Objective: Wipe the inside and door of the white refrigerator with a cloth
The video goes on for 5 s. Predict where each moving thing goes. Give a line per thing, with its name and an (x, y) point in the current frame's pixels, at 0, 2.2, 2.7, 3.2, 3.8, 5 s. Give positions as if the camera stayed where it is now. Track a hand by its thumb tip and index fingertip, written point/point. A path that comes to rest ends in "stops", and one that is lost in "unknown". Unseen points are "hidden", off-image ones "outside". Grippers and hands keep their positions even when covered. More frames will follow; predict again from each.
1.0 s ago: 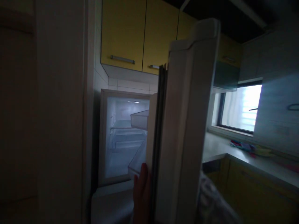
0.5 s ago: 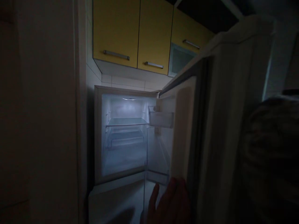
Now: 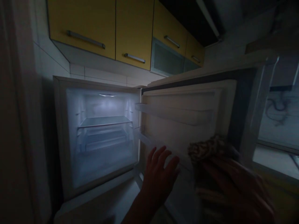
white refrigerator door: (192, 146) (183, 137) stops
brown patterned cloth: (213, 171) hidden (156, 187) (150, 189) (148, 182) hidden
left hand: (175, 167)/(177, 159) (150, 177)/(152, 169) (145, 175)/(144, 166) (134, 172)/(137, 166) (136, 160)/(141, 159) (146, 138)/(148, 130)

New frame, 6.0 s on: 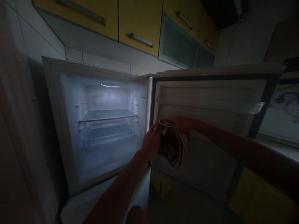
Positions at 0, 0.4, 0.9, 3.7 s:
brown patterned cloth: (173, 143) (192, 136) hidden (224, 97)
left hand: (159, 138)/(166, 128) (174, 129)/(171, 123) unknown
right hand: (168, 133)/(164, 128) (189, 117)/(180, 109) (212, 127)/(177, 112) (223, 101)/(220, 90)

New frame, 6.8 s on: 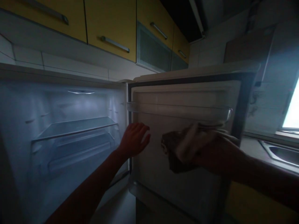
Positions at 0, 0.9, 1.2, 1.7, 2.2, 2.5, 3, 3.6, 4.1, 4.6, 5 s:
brown patterned cloth: (187, 147) (153, 123) (146, 130) (185, 142) (150, 138) (187, 144) (167, 142) (176, 178) (154, 168) (144, 175) (139, 165)
left hand: (147, 133)/(147, 130) (160, 150)/(154, 144) (160, 149)/(155, 144) (145, 143)/(140, 135) (143, 143)/(138, 136) (144, 143)/(139, 138) (143, 143)/(139, 138) (146, 190)/(143, 190) (151, 197)/(145, 187) (151, 197)/(147, 187) (151, 197)/(147, 185)
right hand: (190, 150)/(178, 143) (151, 125)/(144, 124) (149, 134)/(142, 131) (179, 141)/(172, 139) (149, 136)/(142, 134) (183, 144)/(175, 141) (164, 139)/(156, 138) (180, 188)/(164, 178) (162, 170)/(151, 159) (143, 172)/(139, 170) (137, 165)/(133, 161)

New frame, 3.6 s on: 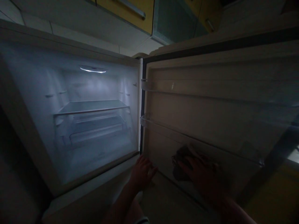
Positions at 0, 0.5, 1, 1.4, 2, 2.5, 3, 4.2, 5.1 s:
brown patterned cloth: (189, 164) (166, 151) (154, 157) (150, 147) (148, 144) (143, 138) (145, 136) (170, 145) (188, 151)
left hand: (156, 169)/(154, 169) (160, 176)/(155, 167) (161, 176)/(157, 167) (161, 176)/(156, 165) (160, 176)/(156, 166) (159, 176)/(155, 166) (159, 175)/(155, 166) (162, 175)/(156, 164) (164, 170)/(158, 162)
right hand: (193, 173)/(176, 162) (174, 154)/(163, 143) (154, 154)/(149, 151) (148, 147)/(144, 142) (146, 146)/(141, 142) (138, 141)/(135, 137) (139, 139)/(135, 134) (176, 147)/(169, 138) (193, 156)/(189, 143)

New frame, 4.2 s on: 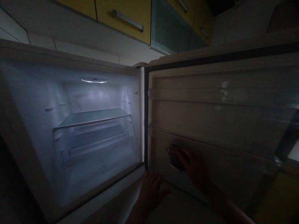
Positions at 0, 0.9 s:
brown patterned cloth: (178, 157) (197, 162)
left hand: (171, 192)/(163, 179) (172, 186)/(165, 176)
right hand: (183, 159)/(176, 149) (203, 168)/(198, 154)

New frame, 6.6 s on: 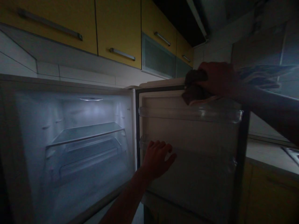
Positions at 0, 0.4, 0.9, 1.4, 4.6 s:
brown patterned cloth: (201, 88) (151, 91) (157, 99) (164, 108) (184, 109)
left hand: (175, 154)/(170, 152) (178, 154)/(172, 151) (173, 160)/(168, 154) (149, 119)/(140, 107) (154, 110)/(151, 104)
right hand: (193, 79)/(202, 72) (143, 88)/(141, 82) unknown

